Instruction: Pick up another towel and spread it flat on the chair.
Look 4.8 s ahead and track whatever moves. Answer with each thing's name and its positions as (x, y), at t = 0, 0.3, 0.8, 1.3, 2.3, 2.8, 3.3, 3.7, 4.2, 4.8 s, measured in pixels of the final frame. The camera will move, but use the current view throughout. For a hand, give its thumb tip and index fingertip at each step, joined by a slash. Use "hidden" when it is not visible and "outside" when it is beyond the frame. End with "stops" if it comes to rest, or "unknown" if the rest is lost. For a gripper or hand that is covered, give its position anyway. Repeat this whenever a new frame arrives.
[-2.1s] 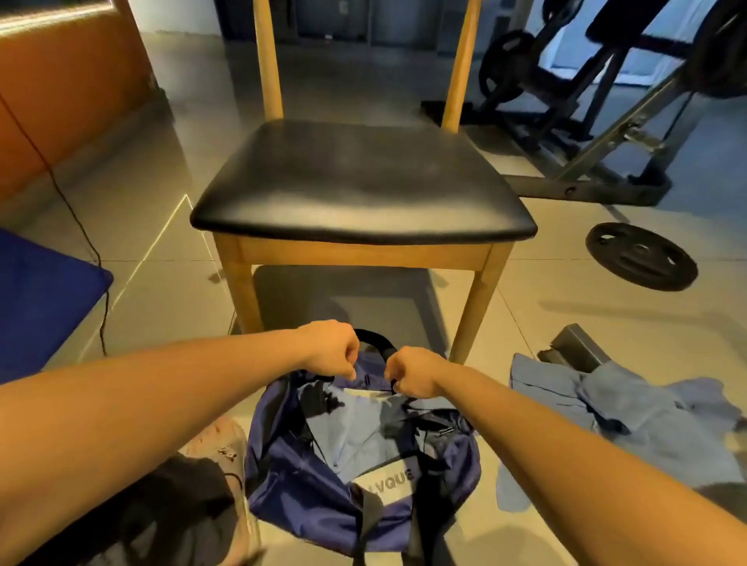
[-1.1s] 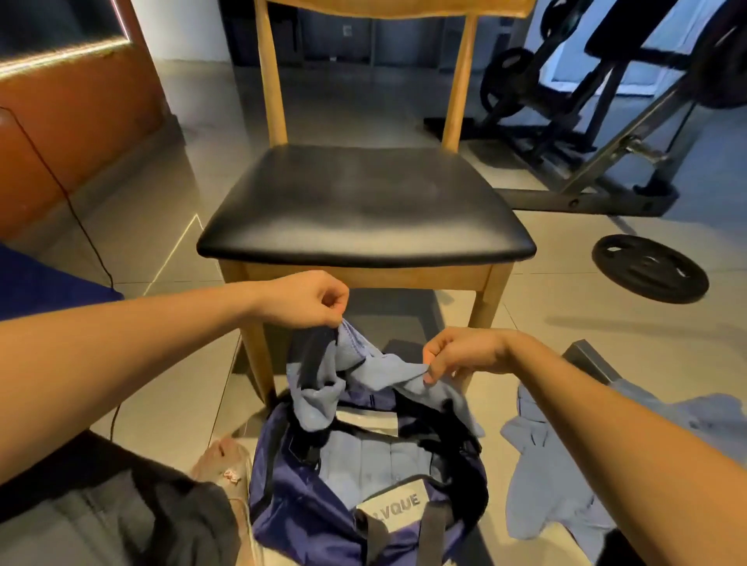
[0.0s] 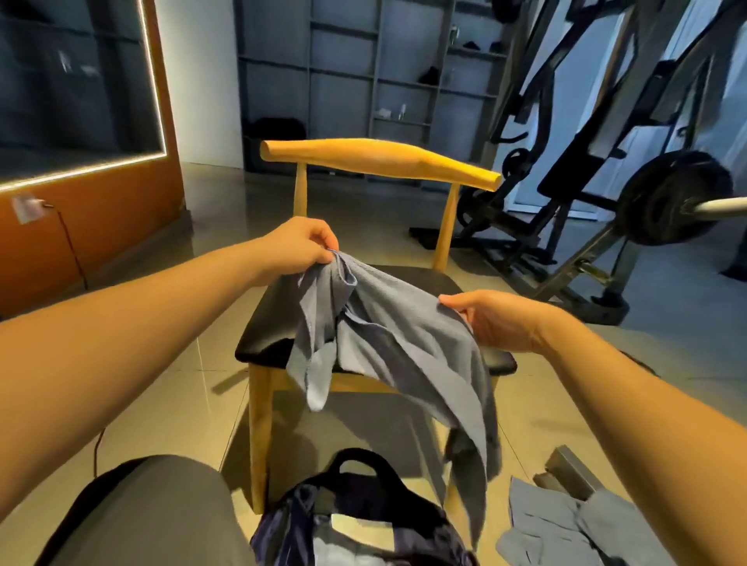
blue-gray towel: (403, 344) (409, 285) (390, 306) (400, 318) (412, 281) (416, 312) (430, 316) (428, 310) (417, 313) (413, 317)
left hand: (330, 256)/(337, 257) (310, 199)/(321, 196) (350, 285)/(349, 269) (333, 317)/(334, 312) (358, 199)/(368, 200) (400, 291)/(408, 292) (422, 301)/(423, 308) (432, 284)/(434, 291) (433, 284)/(430, 289) (435, 293)/(430, 296)
right hand: (434, 301)/(421, 317) (455, 228)/(462, 236) (424, 331)/(425, 330) (454, 308)/(462, 317) (481, 206)/(475, 213) (472, 298)/(466, 293) (465, 299)/(473, 309) (455, 276)/(450, 285) (438, 284)/(431, 286) (434, 290)/(428, 294)

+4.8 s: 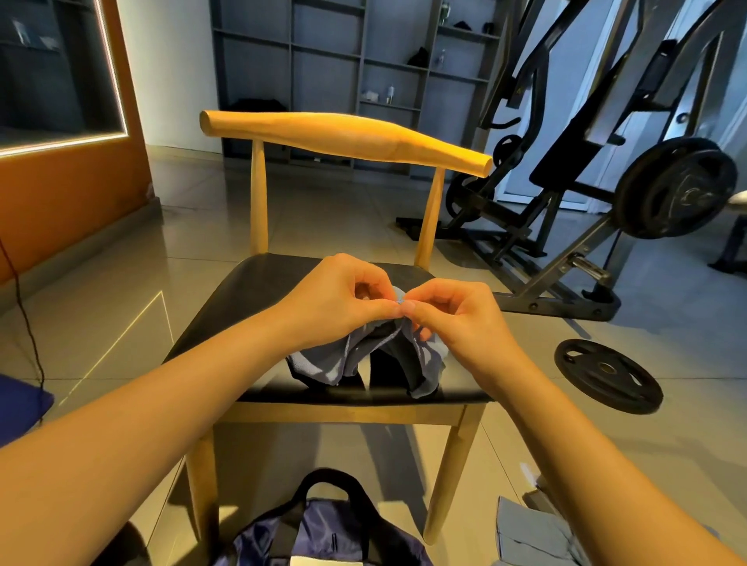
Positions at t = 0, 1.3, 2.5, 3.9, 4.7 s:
blue-gray towel: (371, 344) (419, 331) (392, 326) (369, 321) (373, 321)
left hand: (406, 306)/(400, 309) (375, 339)/(371, 341) (336, 351)/(335, 353) (320, 326)/(324, 313) (348, 260)/(362, 271)
right hand: (404, 302)/(398, 307) (497, 306)/(488, 310) (465, 285)/(456, 274) (379, 267)/(384, 273) (390, 251)/(412, 259)

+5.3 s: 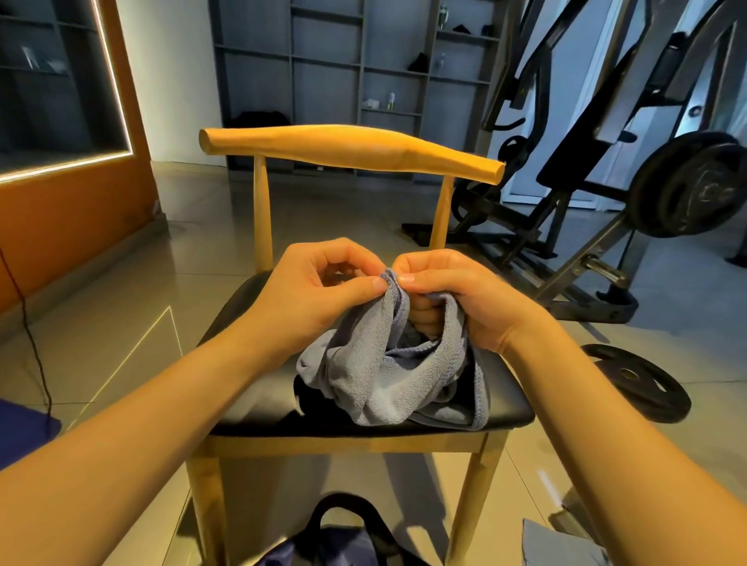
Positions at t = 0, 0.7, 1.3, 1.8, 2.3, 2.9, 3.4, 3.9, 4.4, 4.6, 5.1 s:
blue-gray towel: (391, 364) (393, 329) (375, 328) (375, 340) (372, 347) (374, 344) (377, 341) (359, 302) (307, 287) (352, 298) (513, 451)
left hand: (379, 281)/(381, 277) (294, 241)/(306, 232) (261, 252)/(270, 249) (273, 279)/(275, 277) (275, 286)/(275, 284) (277, 283)/(276, 280) (278, 280)/(275, 278) (240, 199)/(237, 195) (102, 74)/(84, 64) (41, 47)/(34, 40) (432, 299)/(428, 233)
right hand: (394, 282)/(401, 295) (477, 249)/(475, 256) (481, 279)/(482, 269) (481, 299)/(474, 295) (486, 315)/(476, 312) (490, 306)/(477, 308) (493, 295)/(487, 287) (499, 249)/(493, 233) (518, 90)/(510, 56) (554, 58)/(552, 24) (485, 147)/(482, 124)

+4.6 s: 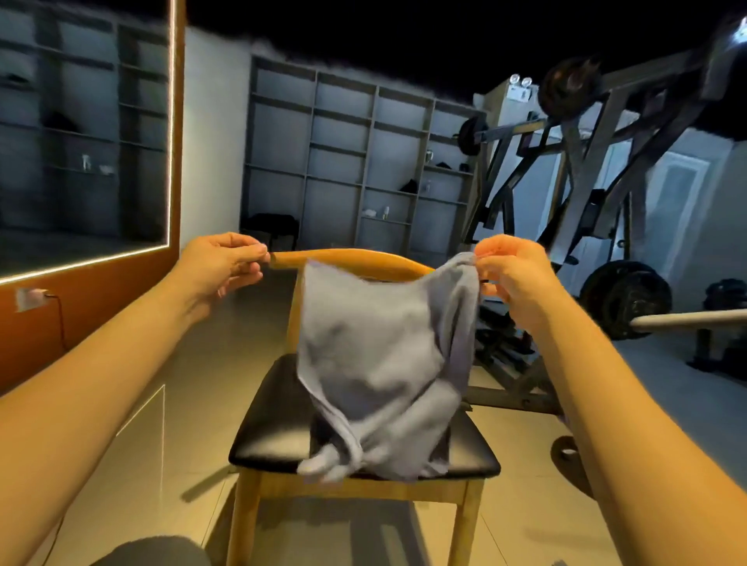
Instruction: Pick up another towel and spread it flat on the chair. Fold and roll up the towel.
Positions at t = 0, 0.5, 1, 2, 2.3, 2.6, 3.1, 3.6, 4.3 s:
blue-gray towel: (385, 368) (467, 440) (422, 421) (381, 404) (372, 414) (369, 417) (380, 400) stops
left hand: (264, 249)/(267, 249) (430, 366)/(426, 335) (390, 391)/(391, 395) (316, 333)/(321, 336) (313, 336)/(315, 337) (308, 355)/(314, 354) (382, 406)/(379, 405) (373, 417)/(379, 421) (378, 422)/(383, 420)
right hand: (480, 264)/(476, 255) (451, 302)/(448, 297) (462, 299)/(458, 294) (459, 329)/(446, 326) (438, 335)/(426, 334) (425, 358)/(415, 357) (421, 404)/(424, 412) (446, 440)/(449, 448) (440, 453)/(449, 467)

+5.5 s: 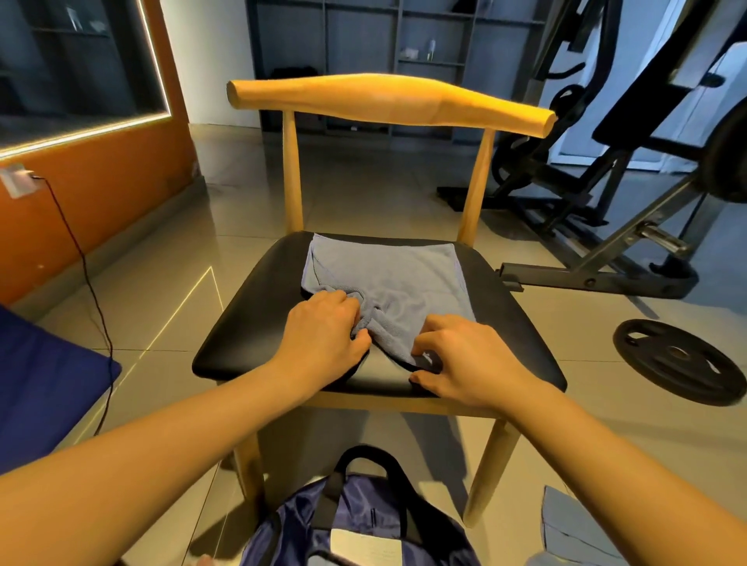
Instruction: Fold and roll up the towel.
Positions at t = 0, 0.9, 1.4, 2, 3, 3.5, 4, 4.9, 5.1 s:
blue-gray towel: (391, 294) (365, 303) (378, 321) (384, 318) (384, 315) (381, 318) (386, 317) (390, 298) (391, 315)
left hand: (365, 327)/(346, 330) (261, 353)/(250, 371) (282, 331)/(266, 341) (348, 308)/(334, 278) (344, 299)/(336, 291) (320, 405)/(319, 376) (294, 368)/(295, 367) (313, 230)/(311, 242) (328, 259)/(322, 266)
right hand: (408, 368)/(413, 357) (447, 352)/(435, 351) (483, 364)/(485, 370) (440, 302)/(439, 282) (442, 291)/(445, 278) (453, 413)/(460, 379) (494, 386)/(491, 377) (495, 262)/(488, 267) (469, 280)/(472, 288)

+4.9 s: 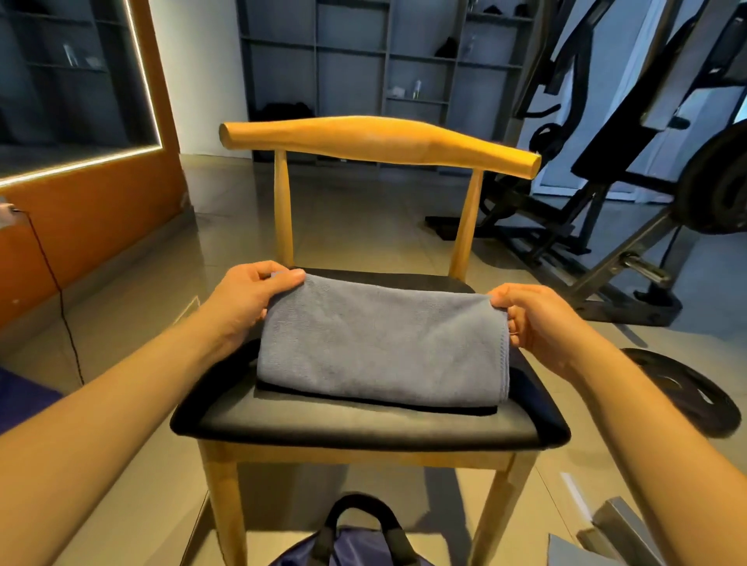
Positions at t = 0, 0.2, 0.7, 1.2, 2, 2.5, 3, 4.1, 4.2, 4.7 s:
blue-gray towel: (385, 344) (385, 358) (387, 345) (389, 352) (355, 340) (377, 339) (372, 336) (370, 346) stops
left hand: (305, 273)/(302, 286) (319, 300)/(313, 307) (312, 289)/(302, 297) (339, 308)/(310, 304) (302, 273)/(307, 260) (400, 357)/(384, 351) (395, 420)/(374, 389) (338, 370)/(340, 385) (334, 371)/(335, 387) (332, 390)/(345, 387)
right hand: (491, 305)/(485, 311) (465, 321)/(467, 328) (473, 316)/(475, 327) (466, 315)/(479, 318) (419, 344)/(414, 343) (428, 350)/(433, 338) (429, 346)/(416, 350) (429, 373)/(443, 396) (425, 370)/(448, 396) (428, 384)/(425, 385)

